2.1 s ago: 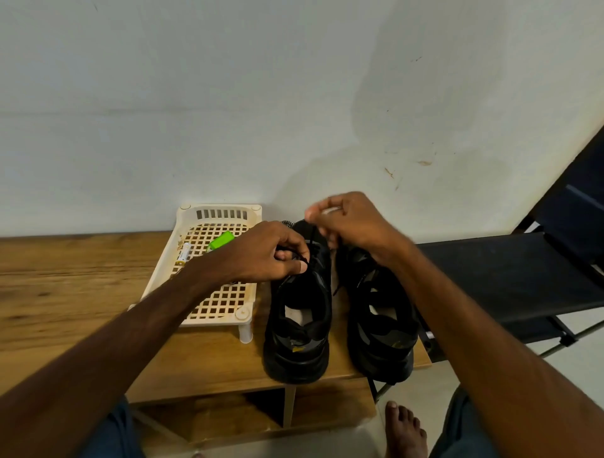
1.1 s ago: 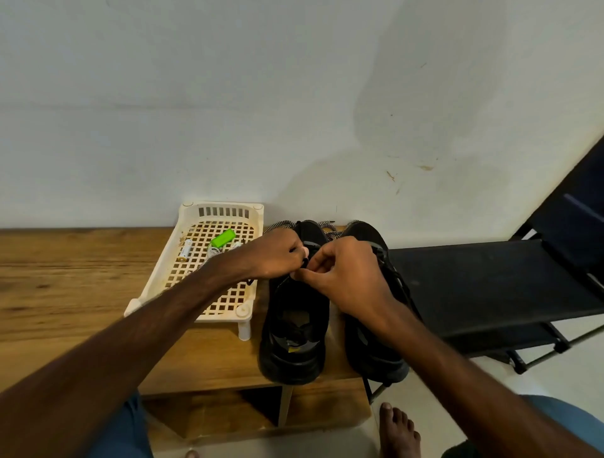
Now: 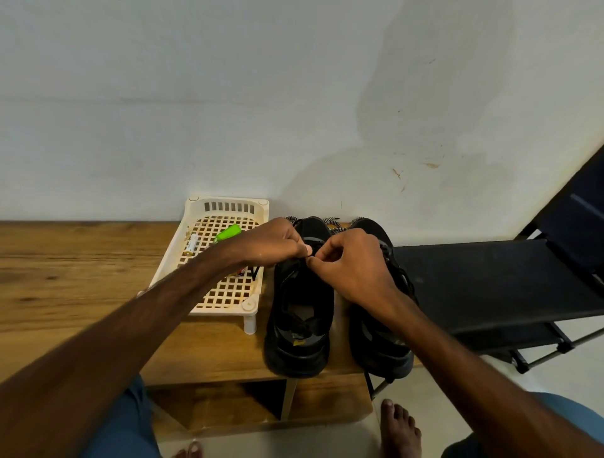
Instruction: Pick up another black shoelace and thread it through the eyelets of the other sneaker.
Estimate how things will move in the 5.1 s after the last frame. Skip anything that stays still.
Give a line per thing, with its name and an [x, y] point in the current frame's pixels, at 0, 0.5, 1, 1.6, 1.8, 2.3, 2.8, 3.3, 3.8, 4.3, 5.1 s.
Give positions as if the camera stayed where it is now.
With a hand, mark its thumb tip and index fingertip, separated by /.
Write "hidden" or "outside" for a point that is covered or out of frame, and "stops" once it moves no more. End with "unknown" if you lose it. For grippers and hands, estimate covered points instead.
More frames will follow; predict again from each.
black shoelace: [308, 258] [310, 259] [321, 260] [313, 259] [314, 256] [307, 255] [307, 256] [315, 250] [311, 253] [312, 260] [316, 253]
left hand: [307, 248]/[293, 259] [310, 246]/[304, 263] [319, 266]/[313, 261] [302, 268]/[307, 269] [307, 271]/[308, 269] [309, 258]/[310, 252] [308, 236]/[302, 253] [314, 255]/[313, 259] [313, 254]/[318, 246] [310, 253]/[308, 264] [311, 250]/[312, 258]
right hand: [308, 258]/[315, 264] [309, 263]/[319, 268] [334, 256]/[327, 258] [308, 253]/[315, 260] [312, 228]/[315, 239] [311, 257]/[299, 244] [312, 267]/[314, 271] [320, 242]/[317, 245] [312, 249]/[313, 256] [316, 273]/[319, 261] [325, 251]/[317, 253]

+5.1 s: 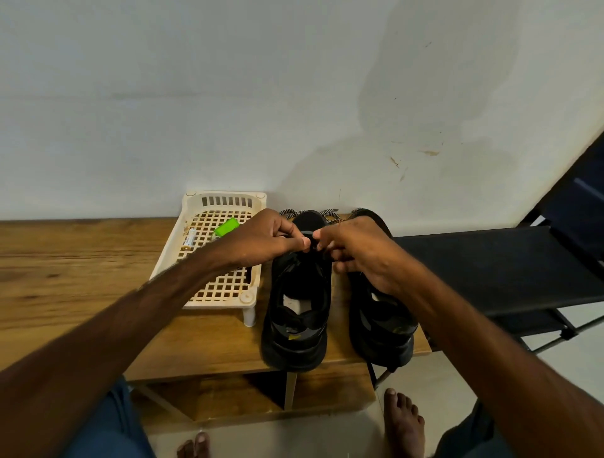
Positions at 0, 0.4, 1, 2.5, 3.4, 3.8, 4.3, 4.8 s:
black shoelace: [312, 245] [314, 253] [311, 256] [309, 260] [310, 256] stops
left hand: [308, 241]/[308, 249] [305, 248]/[307, 248] [304, 248]/[303, 249] [293, 248]/[292, 245] [297, 260]/[307, 246] [299, 256]/[311, 243] [299, 253]/[302, 248] [295, 240]/[293, 240]
right hand: [321, 241]/[313, 244] [324, 259]/[326, 261] [315, 264]/[319, 257] [327, 276]/[326, 279] [324, 238]/[317, 251] [325, 241]/[320, 251] stops

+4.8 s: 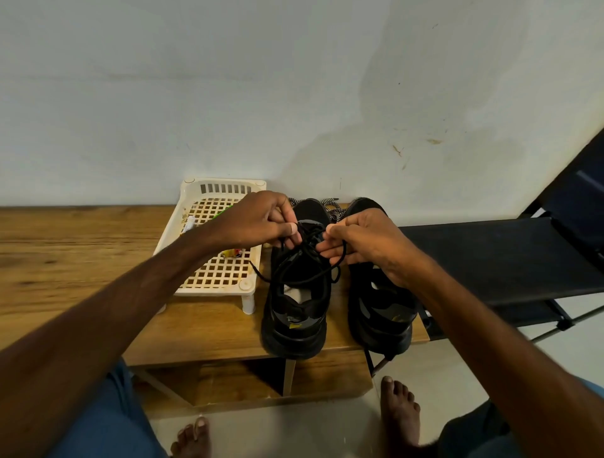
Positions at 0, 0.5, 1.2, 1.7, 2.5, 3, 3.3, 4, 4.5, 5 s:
left hand: [295, 227]/[293, 228] [292, 225]/[296, 242] [304, 235]/[302, 241] [309, 232]/[308, 230] [304, 230]/[309, 222] [300, 241]/[290, 241] [300, 246]/[291, 245] [298, 234]/[292, 237] stops
right hand: [328, 229]/[323, 240] [308, 241]/[305, 247] [312, 224]/[311, 226] [311, 228]/[304, 231] [311, 235]/[307, 237] [305, 247]/[310, 241] [305, 245]/[308, 242] [303, 240]/[307, 237] [309, 222]/[309, 230] [315, 237]/[313, 216]

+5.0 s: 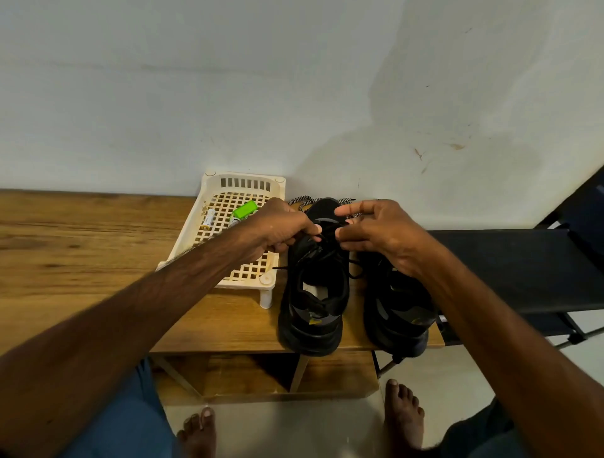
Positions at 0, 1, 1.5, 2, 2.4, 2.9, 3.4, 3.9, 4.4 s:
left hand: [319, 230]/[315, 236] [321, 231]/[317, 238] [322, 231]/[312, 237] [316, 236]/[311, 242] [312, 239]/[305, 241] [312, 243]/[303, 243] [315, 229]/[305, 219] [347, 251]/[321, 251] [325, 252]/[323, 249]
right hand: [338, 236]/[336, 215] [351, 222]/[346, 216] [330, 234]/[325, 225] [343, 237]/[339, 237] [344, 240]/[341, 242] [344, 245]/[343, 247] [363, 197]/[363, 178] [345, 247]/[342, 236] [343, 250]/[336, 235]

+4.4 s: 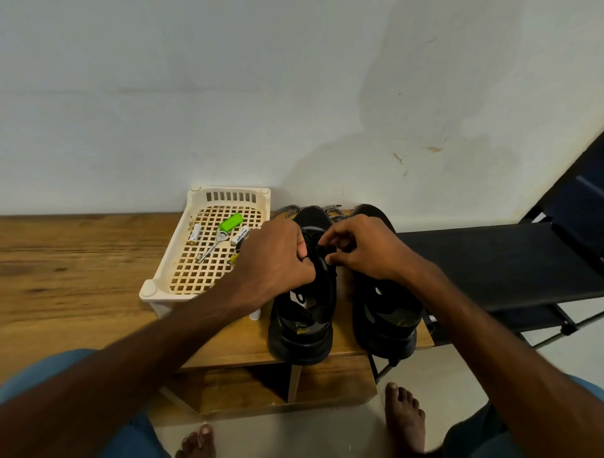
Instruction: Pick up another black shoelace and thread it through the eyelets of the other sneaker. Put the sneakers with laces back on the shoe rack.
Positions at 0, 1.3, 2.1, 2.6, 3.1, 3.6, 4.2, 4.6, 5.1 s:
black shoelace: [316, 248] [312, 250] [307, 240] [309, 245] [317, 243] stops
black-and-white striped shoelace: [335, 212] [335, 212] [335, 212] [335, 212] [335, 212] [335, 213] [332, 218] [327, 188] [320, 139]
left hand: [308, 261]/[306, 257] [301, 256]/[302, 255] [276, 278]/[263, 256] [279, 282]/[264, 256] [286, 232]/[283, 232] [306, 213]/[298, 213] [303, 212]/[296, 212] [302, 212]/[296, 212] [303, 213]/[294, 206]
right hand: [328, 257]/[319, 243] [325, 269]/[323, 240] [319, 254]/[322, 231] [322, 258]/[321, 234] [329, 233]/[331, 229] [341, 230]/[335, 203] [333, 223]/[321, 210] [331, 208]/[326, 209] [332, 125]/[331, 117]

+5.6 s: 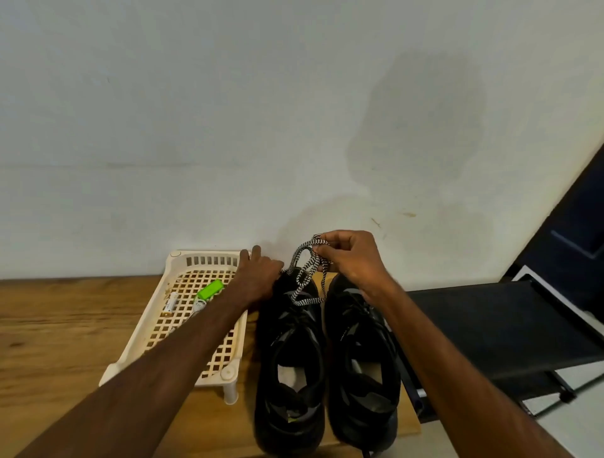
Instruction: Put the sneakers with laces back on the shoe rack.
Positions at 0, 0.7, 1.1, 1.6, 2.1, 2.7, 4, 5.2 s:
black sneaker: [291, 362] [291, 362] [291, 362] [291, 362] [291, 362] [291, 362] [305, 345] [554, 457]
black sneaker: [361, 362] [361, 362] [361, 362] [361, 362] [361, 362] [361, 362] [365, 338] outside
black shoelace: [294, 318] [294, 318] [294, 318] [294, 318] [294, 318] [294, 318] [306, 321] [574, 424]
black-and-white striped shoelace: [311, 266] [318, 277] [316, 263] [304, 239] [285, 226] [286, 264] [275, 285] [275, 285]
black-and-white striped shoelace: [278, 257] [287, 233] [300, 163] [292, 237] [272, 224] [280, 261] [261, 296] [261, 296]
left hand: [269, 283]/[275, 270] [281, 227]/[280, 226] [300, 152]/[310, 154] [299, 217]/[304, 222] [282, 238]/[282, 218] [274, 270]/[279, 252] [342, 418]/[303, 367] outside
right hand: [315, 249]/[316, 241] [323, 261]/[325, 255] [327, 244]/[327, 236] [303, 233]/[306, 223] [286, 231]/[292, 225] [298, 276]/[297, 275] [361, 400]/[388, 398] outside

